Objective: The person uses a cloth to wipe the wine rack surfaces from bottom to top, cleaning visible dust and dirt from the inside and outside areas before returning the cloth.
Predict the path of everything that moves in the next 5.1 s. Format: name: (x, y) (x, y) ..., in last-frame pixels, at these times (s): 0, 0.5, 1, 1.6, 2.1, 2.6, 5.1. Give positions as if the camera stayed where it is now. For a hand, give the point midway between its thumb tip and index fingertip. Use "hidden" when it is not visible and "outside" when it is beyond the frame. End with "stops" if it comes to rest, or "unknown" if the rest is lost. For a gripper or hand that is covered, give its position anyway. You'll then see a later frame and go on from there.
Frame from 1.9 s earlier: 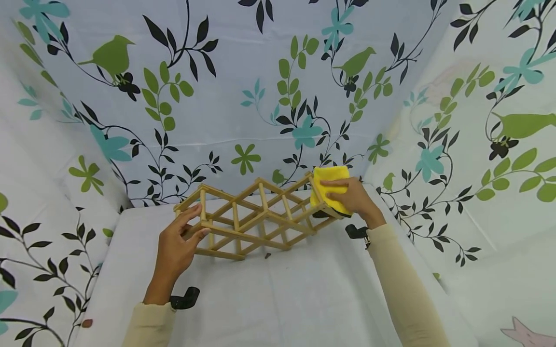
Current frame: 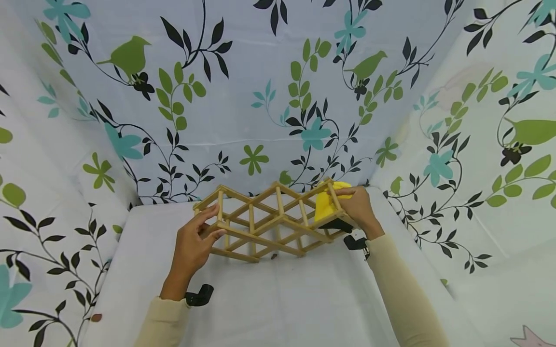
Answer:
yellow cloth with dark edge: (332, 204) (354, 167) (302, 181) (246, 196) (250, 209) (248, 202) hidden
right hand: (326, 195) (343, 165) unknown

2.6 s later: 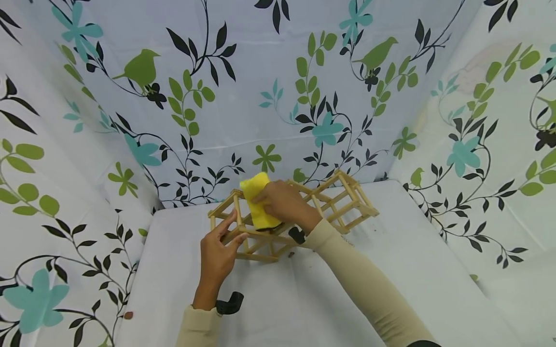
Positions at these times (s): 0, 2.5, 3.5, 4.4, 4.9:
yellow cloth with dark edge: (260, 201) hidden (231, 186) (213, 213) (204, 227)
left hand: (238, 221) (239, 221) (211, 241) (216, 246) (216, 248)

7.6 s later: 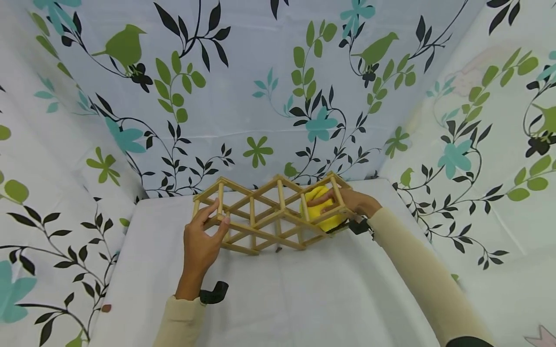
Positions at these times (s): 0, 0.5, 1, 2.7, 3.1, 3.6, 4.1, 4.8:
wooden lattice wine rack: (276, 213) (277, 214) (278, 213) (280, 213) (280, 214) (283, 221) (292, 231) (299, 246)
yellow cloth with dark edge: hidden hidden (354, 188) (291, 200) (347, 197) (350, 223) (350, 225) (315, 199)
left hand: (220, 208) (221, 209) (224, 210) (225, 211) (222, 215) (219, 197) (268, 216) (282, 263)

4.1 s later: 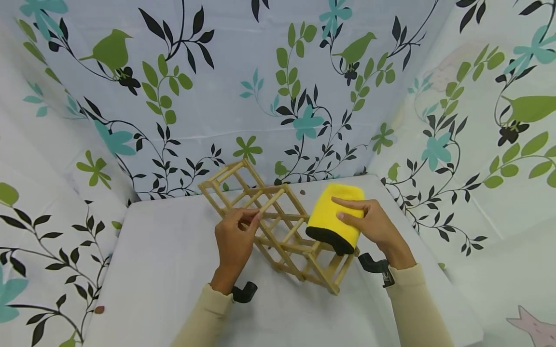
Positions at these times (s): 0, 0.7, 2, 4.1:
wooden lattice wine rack: (280, 226) (285, 238) (265, 211) (266, 209)
yellow cloth with dark edge: (335, 218) (302, 194) (366, 200) (292, 255)
left hand: (256, 211) (269, 255) (205, 207) (207, 204)
right hand: (329, 207) (301, 186) (352, 196) (284, 246)

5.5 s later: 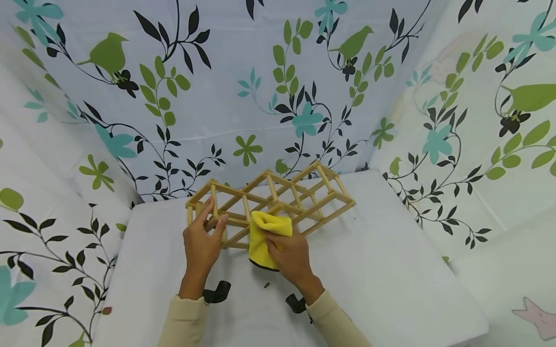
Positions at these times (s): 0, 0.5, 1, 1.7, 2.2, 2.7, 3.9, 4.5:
yellow cloth with dark edge: (268, 239) (263, 239) (259, 235) (243, 256) (216, 246) (211, 257) (239, 269) (278, 246)
right hand: (264, 231) (258, 239) (253, 235) (233, 248) (208, 249) (205, 257) (237, 257) (270, 240)

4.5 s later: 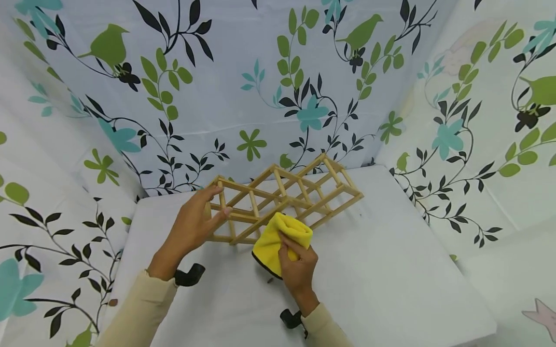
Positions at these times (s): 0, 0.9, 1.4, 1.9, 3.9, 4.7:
yellow cloth with dark edge: (281, 243) (294, 240) hidden hidden (325, 240) (287, 249)
right hand: (273, 237) (288, 230) unknown

